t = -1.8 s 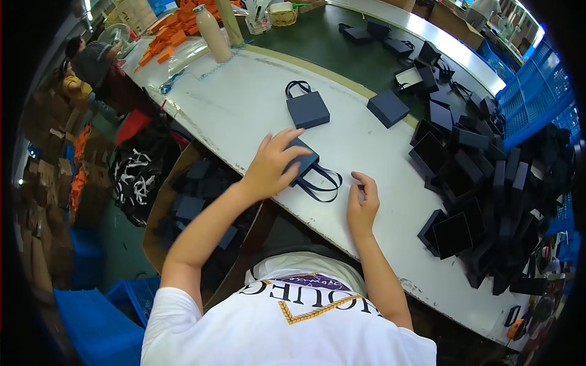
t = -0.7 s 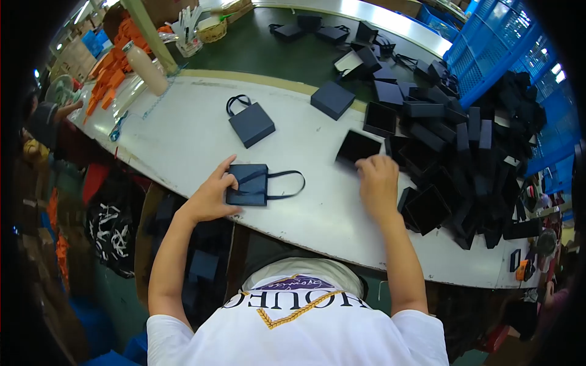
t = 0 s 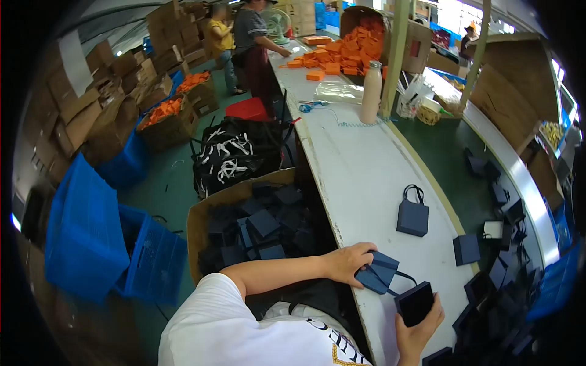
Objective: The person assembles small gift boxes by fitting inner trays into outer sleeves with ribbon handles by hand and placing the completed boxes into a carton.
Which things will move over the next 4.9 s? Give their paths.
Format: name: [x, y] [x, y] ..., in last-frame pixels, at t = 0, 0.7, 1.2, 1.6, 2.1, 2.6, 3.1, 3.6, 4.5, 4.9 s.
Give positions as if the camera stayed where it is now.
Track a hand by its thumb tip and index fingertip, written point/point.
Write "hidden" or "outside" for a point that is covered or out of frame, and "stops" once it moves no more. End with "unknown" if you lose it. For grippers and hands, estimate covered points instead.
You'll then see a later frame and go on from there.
navy sleeve with ribbon handles: [376, 272] [375, 272] [373, 279] [368, 295] [353, 283] [217, 242] hidden hidden hidden hidden
black-lined inner tray: [415, 303] [409, 274] [396, 294] [389, 303] hidden hidden hidden hidden hidden hidden
navy sleeve with ribbon handles: [412, 218] [412, 218] [412, 218] [412, 218] [412, 218] [412, 218] [412, 218] [414, 230] [406, 286] [401, 289]
left hand: [360, 285]/[364, 265] [361, 286]/[358, 268] [355, 292]/[358, 271] [354, 311]/[365, 289] [347, 302]/[343, 279] [226, 239]/[208, 241] [403, 208]/[395, 200] [410, 224]/[396, 217] [386, 296]/[389, 278] [378, 299]/[386, 284]
right hand: [399, 318]/[436, 294] [403, 292]/[429, 260] [387, 314]/[409, 277] [374, 314]/[410, 280] [381, 289]/[409, 267] [390, 290]/[408, 275] [387, 289]/[401, 275] [389, 288]/[401, 276] [385, 317]/[399, 304] outside/[466, 364]

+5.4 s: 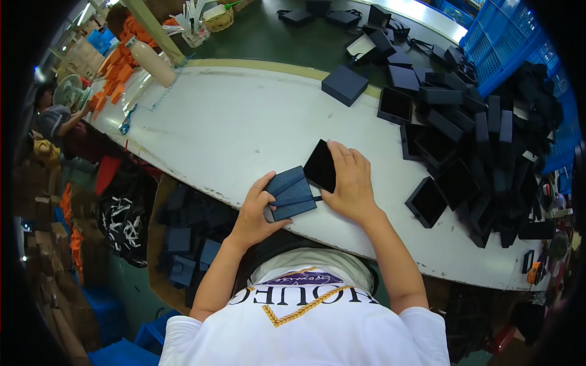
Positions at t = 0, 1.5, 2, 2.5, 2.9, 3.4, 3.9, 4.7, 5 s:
navy sleeve with ribbon handles: [289, 193] [283, 208] [280, 211] [278, 216] [281, 212] [253, 195] [254, 198] [178, 194] [196, 195]
black-lined inner tray: [322, 166] hidden hidden hidden hidden hidden hidden [326, 186] [317, 171]
left hand: [287, 221]/[271, 203] [265, 222]/[249, 192] [253, 217]/[247, 183] [236, 207]/[257, 195] [246, 206]/[258, 183] [220, 179]/[246, 174] [227, 178]/[249, 176] [146, 193]/[177, 180] [180, 196]/[196, 188]
right hand: [329, 188]/[331, 142] [296, 230]/[314, 192] [297, 223]/[314, 195] [287, 246]/[308, 203] [287, 225]/[305, 190] [302, 215]/[296, 202] [279, 219]/[285, 215] [350, 192]/[352, 202] [334, 187]/[338, 195]

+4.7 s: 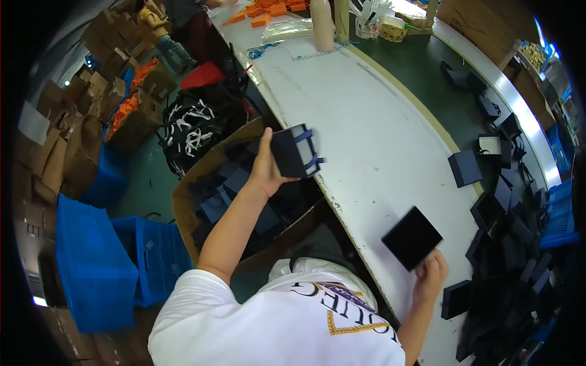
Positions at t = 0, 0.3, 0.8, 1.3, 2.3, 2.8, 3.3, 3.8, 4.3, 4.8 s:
navy sleeve with ribbon handles: [293, 152] [315, 167] [333, 183] [322, 134] outside outside outside outside hidden hidden
black-lined inner tray: [412, 238] [411, 220] stops
left hand: [266, 127]/[298, 138] [302, 158]/[315, 160] [321, 196]/[328, 161] [295, 166]/[297, 139] [404, 291]/[417, 288] [394, 339]/[398, 342] [395, 332]/[402, 337] [399, 332]/[404, 340] [392, 340]/[400, 344] [387, 195]/[398, 188]
right hand: [428, 255]/[424, 264] [418, 243]/[415, 251] [369, 205]/[365, 153] [333, 83]/[327, 42] unknown

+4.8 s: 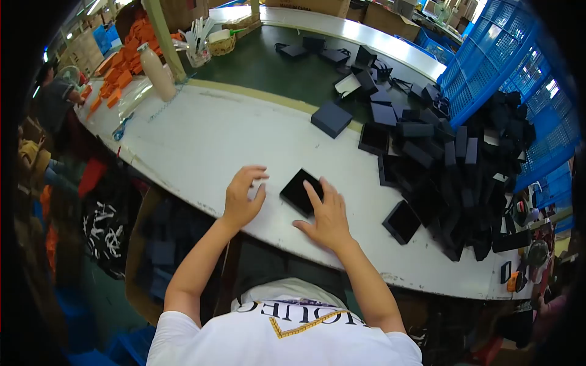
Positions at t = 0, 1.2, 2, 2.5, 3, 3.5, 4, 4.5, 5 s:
black-lined inner tray: [303, 192] [348, 201] [321, 192] [313, 204] hidden hidden hidden hidden hidden
navy sleeve with ribbon handles: [331, 119] [281, 210] [281, 206] [279, 211] [284, 215] [149, 235] hidden hidden hidden
white-lined inner tray: [347, 86] [347, 86] [347, 86] [347, 86] [347, 86] [347, 86] [347, 86] [348, 87] [338, 175]
left hand: [263, 188]/[266, 177] [301, 197]/[299, 189] [274, 232]/[263, 222] [271, 234]/[257, 221] [285, 234]/[278, 210] [160, 238]/[139, 241] [245, 151]/[245, 142] [347, 104]/[344, 97] [364, 136]/[363, 124]
right hand: [300, 224]/[308, 183] [337, 220]/[368, 197] [320, 213]/[341, 178] [321, 226]/[317, 186] [274, 236]/[290, 184] [287, 213]/[306, 175] [295, 214]/[297, 192] [304, 204]/[304, 190] [302, 215]/[300, 204]

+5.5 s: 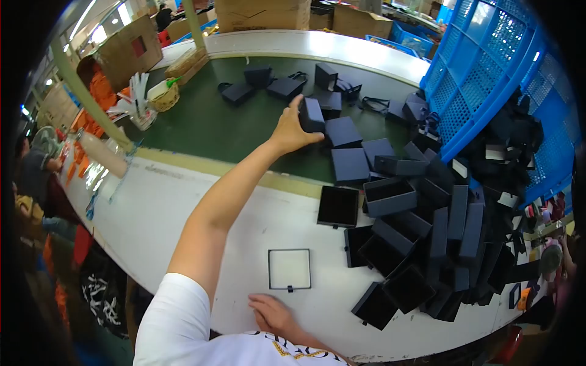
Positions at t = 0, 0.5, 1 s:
navy sleeve with ribbon handles: [311, 115] [221, 277] [216, 307]
left hand: [321, 140]/[301, 97] [218, 287]/[202, 265] [227, 303]/[229, 292]
right hand: [256, 311]/[251, 302] [251, 321]/[246, 316] [300, 306]/[299, 298]

